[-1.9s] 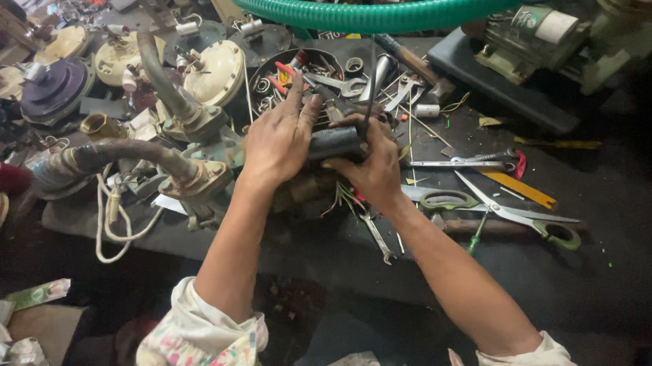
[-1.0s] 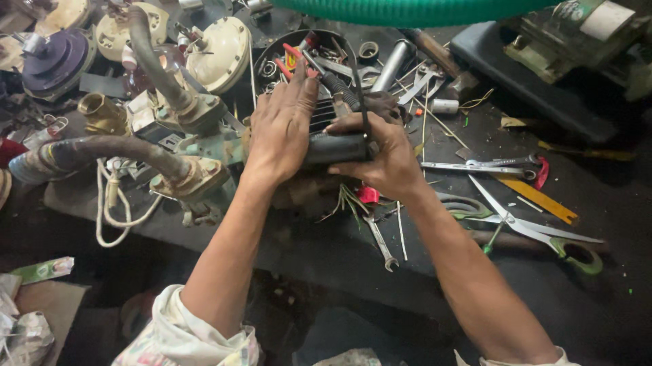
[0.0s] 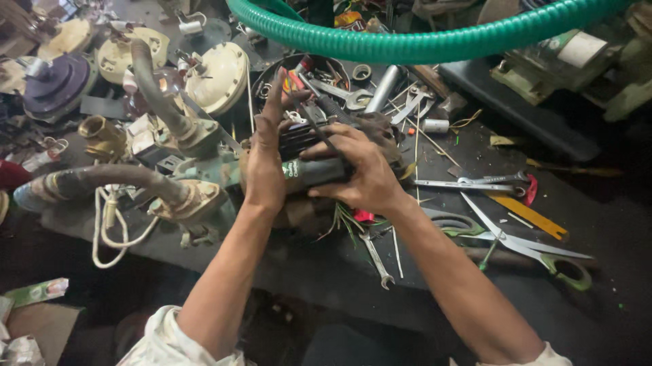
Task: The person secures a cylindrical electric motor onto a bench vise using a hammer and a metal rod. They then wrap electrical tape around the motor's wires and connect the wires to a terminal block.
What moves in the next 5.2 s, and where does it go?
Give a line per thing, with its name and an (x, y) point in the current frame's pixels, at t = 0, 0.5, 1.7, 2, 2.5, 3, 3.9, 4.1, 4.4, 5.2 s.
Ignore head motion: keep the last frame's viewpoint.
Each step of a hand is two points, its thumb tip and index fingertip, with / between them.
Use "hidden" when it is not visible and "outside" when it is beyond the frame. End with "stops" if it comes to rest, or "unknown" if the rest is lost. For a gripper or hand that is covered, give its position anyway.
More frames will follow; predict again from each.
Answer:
black cylindrical capacitor with green label: (314, 171) (310, 165) (308, 168) (310, 165) (313, 166) (312, 173) (295, 179) stops
small green screwdriver: (488, 255) (488, 255) (488, 255) (488, 255) (488, 255) (488, 255) (460, 305) (465, 293) (301, 299) (265, 245)
left hand: (256, 121)/(278, 72) (253, 132)/(270, 69) (298, 195)/(265, 123) (295, 192)/(247, 126) (300, 194)/(242, 131) (295, 194)/(256, 133) (275, 201)/(240, 135) (272, 197)/(244, 136) (283, 212)/(244, 139) (302, 235)/(248, 141)
right hand: (311, 197)/(308, 155) (345, 175)/(337, 129) (350, 177)/(343, 142) (354, 173)/(347, 141) (357, 173)/(348, 144) (437, 155)/(436, 130) (488, 291)/(467, 273) (484, 269)/(487, 256) (349, 246)/(369, 238) (317, 216)/(318, 216)

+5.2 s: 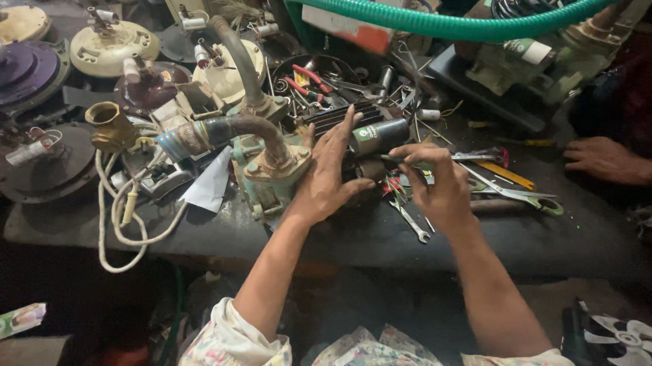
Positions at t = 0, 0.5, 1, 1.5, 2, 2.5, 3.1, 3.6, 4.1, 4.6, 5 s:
right hand: (398, 164)/(414, 156) (389, 162)/(405, 154) (390, 158)/(404, 154) (406, 164)/(396, 164) (412, 152)/(401, 140) (412, 150)/(408, 148) (407, 148)/(410, 145) (414, 150)/(412, 146) (418, 161)/(419, 145) (416, 157)/(411, 137) (410, 154)/(403, 131)

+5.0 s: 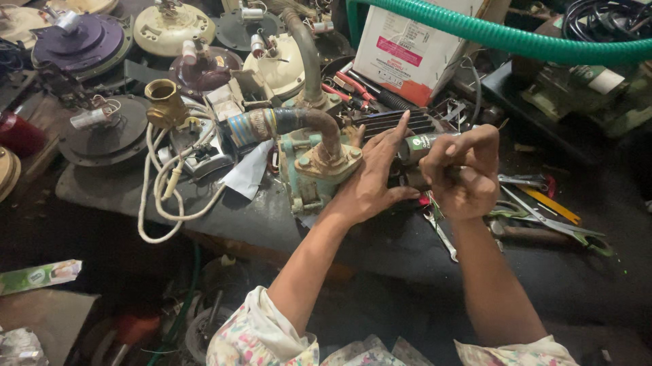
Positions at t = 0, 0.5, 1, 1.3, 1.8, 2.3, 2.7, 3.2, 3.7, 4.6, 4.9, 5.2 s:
left hand: (419, 199)/(405, 111) (417, 197)/(404, 111) (416, 199)/(405, 111) (414, 199)/(403, 113) (415, 201)/(402, 113) (415, 204)/(405, 115) (422, 201)/(412, 118) (411, 175)/(416, 119) (409, 163)/(411, 123) (409, 179)/(400, 118) stops
right hand: (463, 172)/(459, 147) (451, 164)/(457, 161) (450, 166)/(434, 167) (435, 177)/(417, 166) (440, 177)/(425, 172) (449, 177)/(434, 171) (457, 170)/(451, 166) (425, 168)/(439, 155) (421, 167)/(430, 151) (427, 173)/(428, 159) (423, 177)/(435, 163) (428, 177)/(434, 165)

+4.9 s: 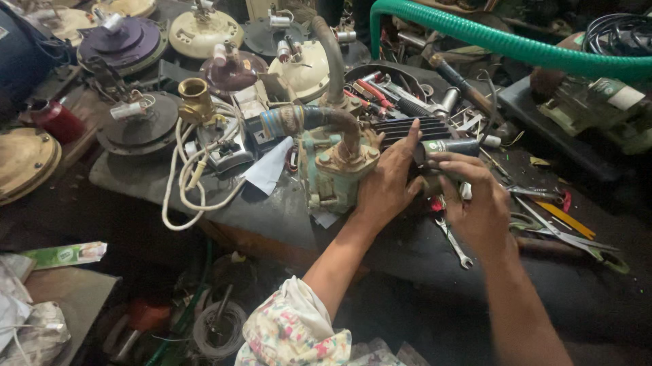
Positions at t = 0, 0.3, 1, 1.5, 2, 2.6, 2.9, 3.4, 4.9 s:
small green screwdriver: (440, 172) (439, 176) (446, 177) (460, 180) (535, 212) hidden hidden hidden hidden
white cylindrical capacitor: (466, 190) (466, 190) (466, 190) (466, 190) (466, 190) (500, 191) (541, 172) (486, 185) (476, 194)
left hand: (421, 182)/(413, 121) (420, 181)/(414, 121) (420, 180)/(412, 121) (422, 186)/(414, 125) (423, 207)/(407, 167) (422, 191)/(389, 151) (422, 188)/(391, 150) (421, 186)/(398, 153) (425, 192)/(388, 153)
right hand: (433, 178)/(445, 164) (439, 179)/(445, 166) (429, 176)/(444, 163) (455, 183)/(472, 169) (542, 215)/(547, 206) (486, 201)/(489, 176) (498, 187)/(516, 160) (458, 206)/(463, 172) (467, 205)/(463, 174)

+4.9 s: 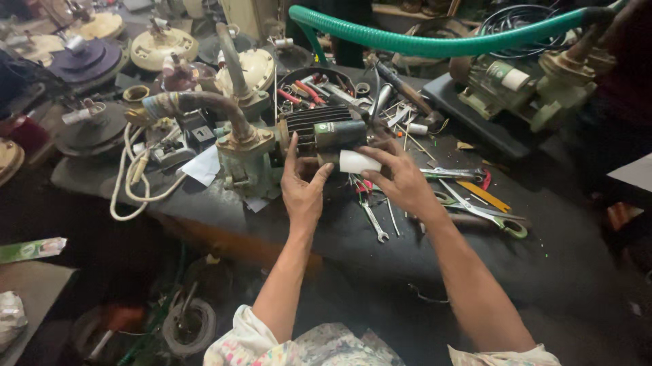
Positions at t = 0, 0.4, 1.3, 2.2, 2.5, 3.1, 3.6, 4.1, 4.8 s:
black cylindrical capacitor with green label: (340, 133) (340, 133) (341, 131) (342, 127) (343, 130) (343, 126) (346, 125) (348, 126) (353, 119)
white cylindrical capacitor: (360, 163) (400, 170) (422, 175) stops
left hand: (330, 167)/(294, 134) (326, 170)/(306, 138) (322, 166)/(299, 138) (334, 138)/(313, 89) (336, 139)/(311, 85) (339, 140)/(320, 85) (349, 148)/(340, 99) (350, 144)/(340, 99) (345, 133)/(344, 99)
right hand: (362, 176)/(359, 149) (407, 172)/(407, 157) (356, 138)/(358, 116) (355, 137)/(355, 116) (358, 141)/(360, 118) (352, 143)/(360, 117) (352, 133)/(354, 112) (349, 138)/(355, 118) (358, 129)/(358, 110)

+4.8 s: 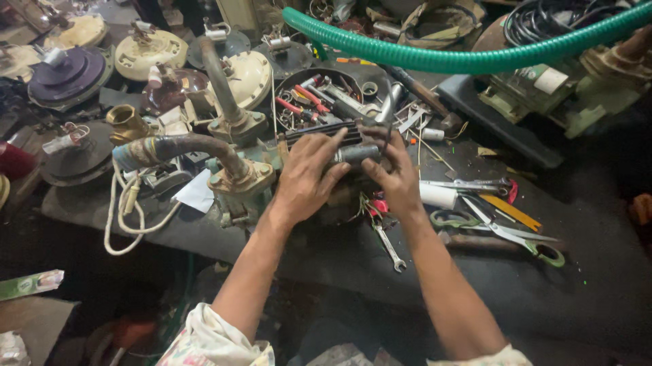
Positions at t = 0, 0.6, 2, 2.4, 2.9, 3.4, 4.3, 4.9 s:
left hand: (348, 170)/(344, 131) (344, 164)/(335, 114) (343, 168)/(325, 112) (341, 169)/(323, 112) (341, 172)/(322, 114) (343, 174)/(324, 114) (342, 175)/(324, 117) (339, 166)/(323, 112)
right hand: (363, 163)/(361, 138) (366, 162)/(362, 147) (361, 183)/(365, 151) (364, 181)/(368, 150) (363, 182)/(362, 150) (366, 178)/(363, 148) (369, 180)/(366, 150) (361, 180)/(361, 147)

